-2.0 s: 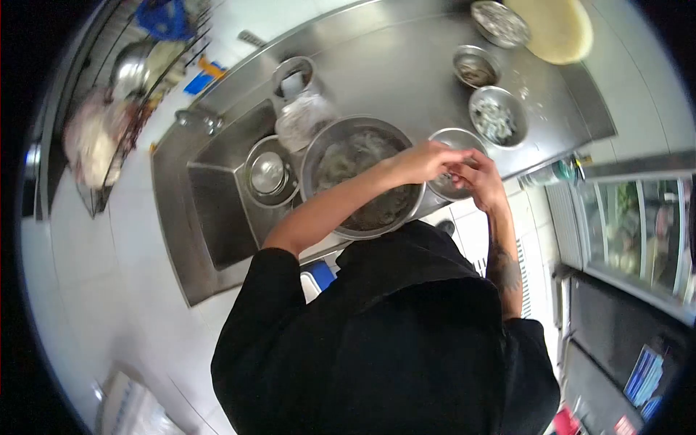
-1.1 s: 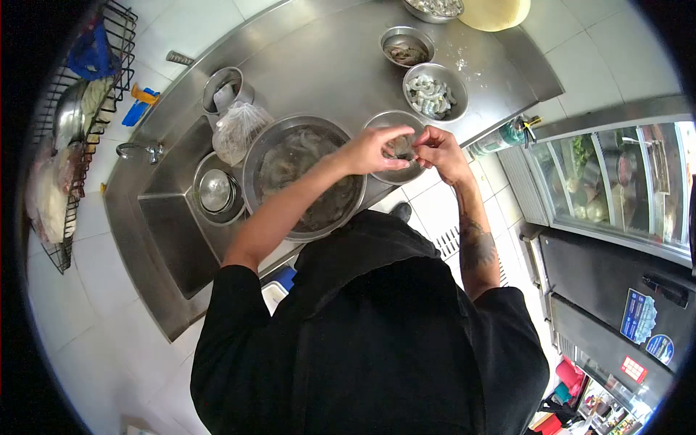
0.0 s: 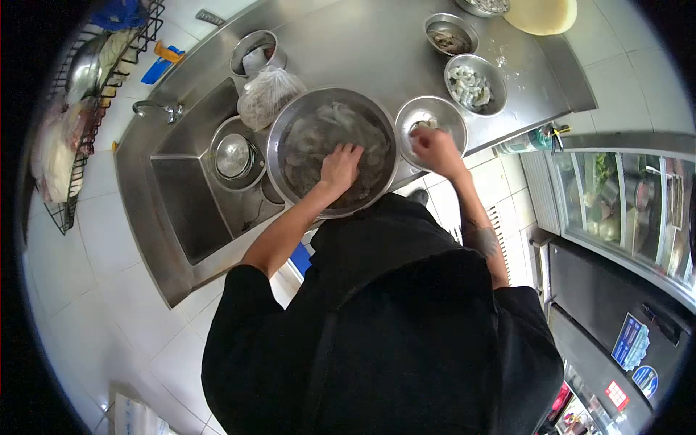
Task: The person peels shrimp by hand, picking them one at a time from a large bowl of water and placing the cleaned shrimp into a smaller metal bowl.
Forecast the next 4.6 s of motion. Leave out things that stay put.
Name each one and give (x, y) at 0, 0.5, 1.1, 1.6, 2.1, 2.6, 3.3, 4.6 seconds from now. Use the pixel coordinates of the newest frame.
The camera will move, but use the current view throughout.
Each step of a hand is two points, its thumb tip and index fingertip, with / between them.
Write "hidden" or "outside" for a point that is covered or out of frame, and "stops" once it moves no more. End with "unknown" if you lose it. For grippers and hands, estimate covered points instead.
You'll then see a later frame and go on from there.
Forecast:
raw grey shrimp: hidden (350, 129) (437, 118) (426, 126) (409, 106) (424, 127) (442, 134) (440, 128)
left hand: (359, 164)/(358, 148) (348, 133)/(349, 126) (436, 115)/(434, 107) (426, 129)/(427, 125) (401, 106)/(403, 105) (428, 130)/(428, 120) (433, 137)/(436, 131) (440, 117)/(441, 122)
right hand: (417, 141)/(414, 134) (359, 140)/(356, 126) (435, 137)/(439, 133) (438, 141)/(438, 138) (455, 131)/(454, 139) (435, 119)/(433, 125) (442, 125)/(440, 131) (458, 143)/(453, 126)

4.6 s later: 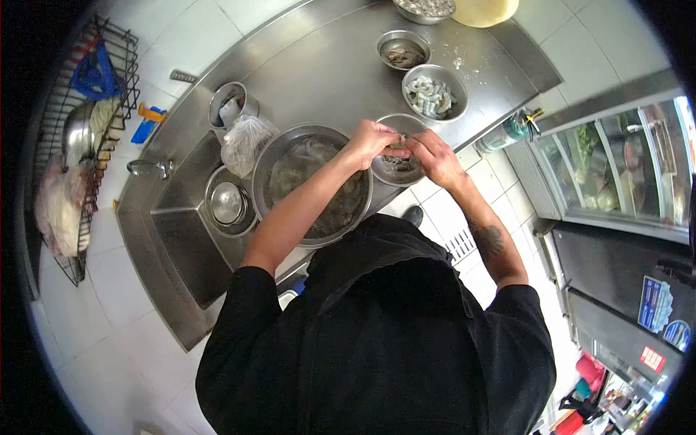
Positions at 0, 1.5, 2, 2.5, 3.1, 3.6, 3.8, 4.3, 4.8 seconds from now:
raw grey shrimp: hidden (317, 144) (386, 134) (395, 129) (388, 136) (385, 150) stops
left hand: (398, 133)/(401, 137) (327, 147)/(332, 135) (386, 137)/(388, 128) (394, 127)/(393, 121) (385, 140)/(387, 131) (379, 147)/(380, 144) (380, 148)/(381, 146) stops
right hand: (418, 152)/(408, 138) (336, 153)/(327, 138) (392, 144)/(393, 135) (402, 154)/(406, 145) (401, 151)/(400, 148) (403, 156)/(406, 154) (401, 154)/(403, 148) (403, 156)/(405, 159) (391, 143)/(392, 150)

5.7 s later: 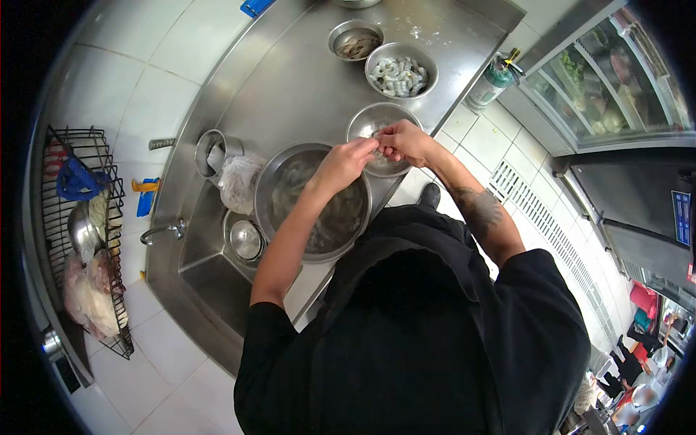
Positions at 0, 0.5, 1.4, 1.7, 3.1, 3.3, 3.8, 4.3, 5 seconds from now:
raw grey shrimp: (377, 141) (361, 139) (395, 138) (392, 137) hidden hidden hidden hidden hidden
raw grey shrimp: hidden hidden hidden hidden hidden (308, 183) (326, 139) (372, 123) (365, 142)
left hand: (373, 152)/(370, 147) (356, 143)/(350, 141) (393, 147)/(386, 146) (392, 142)/(387, 140) (308, 182)/(306, 177) (309, 183)/(305, 176) (326, 141)/(318, 136) (369, 125)/(367, 122) (356, 144)/(357, 141)
right hand: (375, 137)/(377, 144) (391, 131)/(394, 138) (396, 125)/(395, 130) (397, 123)/(399, 129) (369, 142)/(369, 139) (338, 167)/(336, 163) (333, 146)/(333, 138) (379, 135)/(381, 125) (383, 142)/(386, 149)

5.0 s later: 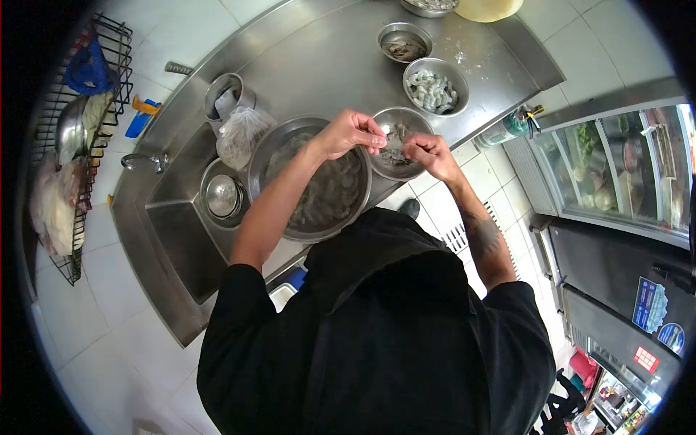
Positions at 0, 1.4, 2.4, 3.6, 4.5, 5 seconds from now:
raw grey shrimp: (390, 139) (407, 147) (439, 144) hidden hidden hidden
raw grey shrimp: hidden hidden hidden hidden (305, 149) (391, 127)
left hand: (381, 138)/(382, 136) (411, 151)/(412, 138) (431, 149)/(434, 146) (337, 163)/(326, 160) (305, 152)/(301, 145) (386, 125)/(380, 124)
right hand: (406, 146)/(406, 153) (414, 136)/(413, 142) (441, 143)/(445, 139) (406, 144)/(406, 139) (313, 156)/(313, 146) (403, 133)/(402, 139)

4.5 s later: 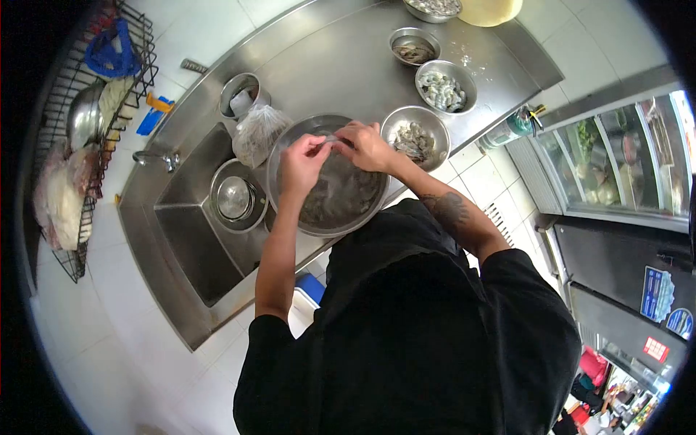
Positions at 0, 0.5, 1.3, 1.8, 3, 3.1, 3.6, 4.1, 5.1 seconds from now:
raw grey shrimp: (329, 140) (411, 120) (418, 135) (400, 139) (423, 135) (421, 132) (423, 134) (432, 125) hidden
left hand: (330, 143)/(326, 136) (406, 119)/(400, 117) (411, 137)/(407, 133) (388, 134)/(384, 130) (413, 145)/(410, 141) (415, 144)/(410, 142) (420, 139)/(412, 138) (433, 128)/(433, 125) (359, 155)/(361, 144)
right hand: (337, 147)/(337, 138) (422, 126)/(421, 132) (429, 137)/(430, 138) (441, 131)/(443, 140) (419, 129)/(420, 137) (423, 127)/(424, 136) (454, 127)/(453, 127) (438, 122)/(435, 117) (418, 129)/(417, 128)

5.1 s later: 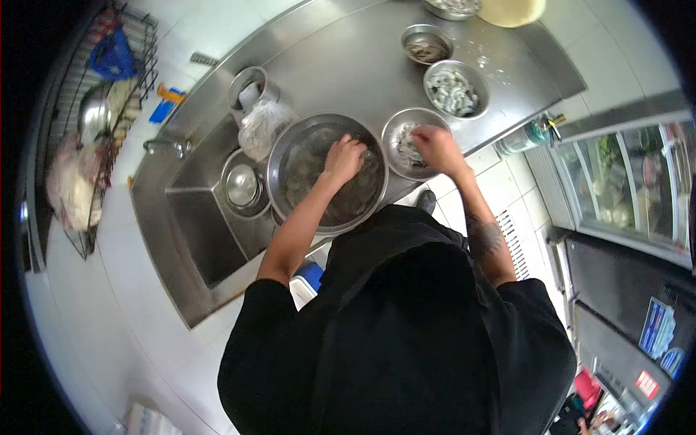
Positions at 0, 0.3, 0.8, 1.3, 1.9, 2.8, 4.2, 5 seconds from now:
raw grey shrimp: hidden (349, 129) (405, 121) (398, 124) (416, 137) (412, 147) (417, 148) hidden
left hand: (359, 156)/(362, 145) (356, 136)/(353, 129) (408, 121)/(404, 114) (403, 122)/(397, 117) (410, 132)/(413, 134) (397, 144)/(399, 142) (411, 154)/(411, 148) (428, 168)/(423, 163)
right hand: (417, 135)/(417, 133) (385, 145)/(384, 135) (407, 128)/(408, 124) (419, 140)/(421, 132) (422, 143)/(423, 141) (451, 141)/(448, 153) (419, 143)/(419, 151) (436, 160)/(430, 160)

